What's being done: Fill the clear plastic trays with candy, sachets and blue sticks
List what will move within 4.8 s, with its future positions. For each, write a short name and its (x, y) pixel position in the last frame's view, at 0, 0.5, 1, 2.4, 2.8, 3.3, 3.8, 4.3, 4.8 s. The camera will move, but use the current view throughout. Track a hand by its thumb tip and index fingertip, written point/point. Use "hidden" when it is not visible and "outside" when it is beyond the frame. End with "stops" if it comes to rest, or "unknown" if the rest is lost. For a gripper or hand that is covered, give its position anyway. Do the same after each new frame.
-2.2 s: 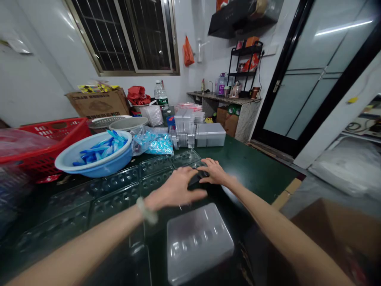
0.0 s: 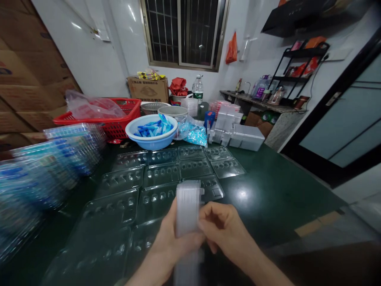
stack of clear plastic trays: (189, 226) (149, 211) hidden (197, 229) (200, 230) (203, 229) (203, 228) (170, 209) (156, 218)
clear plastic tray: hidden (253, 189) (243, 185) (248, 187) stops
clear plastic tray: hidden hidden hidden hidden hidden hidden hidden (226, 207) (214, 218)
left hand: (202, 233)/(194, 201) (146, 218)/(144, 202) unknown
right hand: (199, 222)/(202, 229) (267, 205)/(261, 209) (257, 199)/(252, 199) (203, 240)/(208, 254) (210, 241)/(212, 252) (213, 242)/(215, 254) (213, 241)/(215, 251) (251, 239)/(258, 251) (240, 243)/(234, 244)

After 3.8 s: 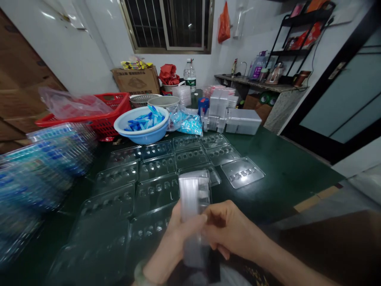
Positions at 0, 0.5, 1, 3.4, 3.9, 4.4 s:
stack of clear plastic trays: (195, 216) (161, 202) (148, 212) hidden hidden hidden
clear plastic tray: hidden (217, 194) (210, 204) (206, 198) stops
left hand: (204, 213)/(197, 197) (159, 204)/(159, 199) (146, 218)/(145, 205) unknown
right hand: (203, 229)/(205, 238) (241, 223)/(248, 233) (235, 226)/(230, 226) (287, 214)/(282, 214) (263, 166)/(262, 161) (242, 180)/(237, 176)

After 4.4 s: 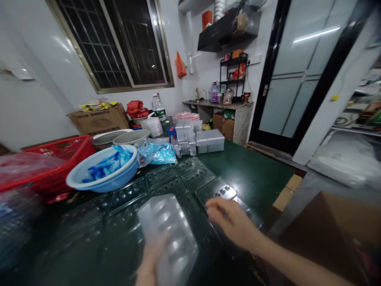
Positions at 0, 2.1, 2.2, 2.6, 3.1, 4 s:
stack of clear plastic trays: hidden hidden hidden hidden (169, 223) (180, 249)
clear plastic tray: hidden (220, 162) (215, 160) (210, 160) stops
right hand: (211, 210)/(208, 206) (232, 164)/(227, 165) (228, 164)/(224, 164) (223, 163)/(219, 164) (173, 261)/(173, 253) (186, 251)/(196, 260)

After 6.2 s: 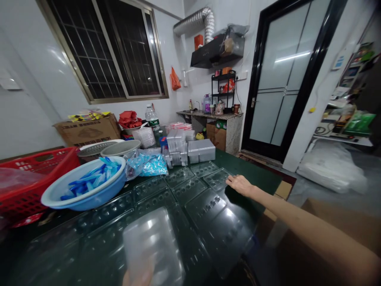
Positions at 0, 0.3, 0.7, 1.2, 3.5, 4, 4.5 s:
stack of clear plastic trays: hidden (156, 249) (174, 266) (172, 275) hidden hidden hidden
right hand: (234, 184)/(230, 185) (232, 183)/(227, 181) outside outside unknown

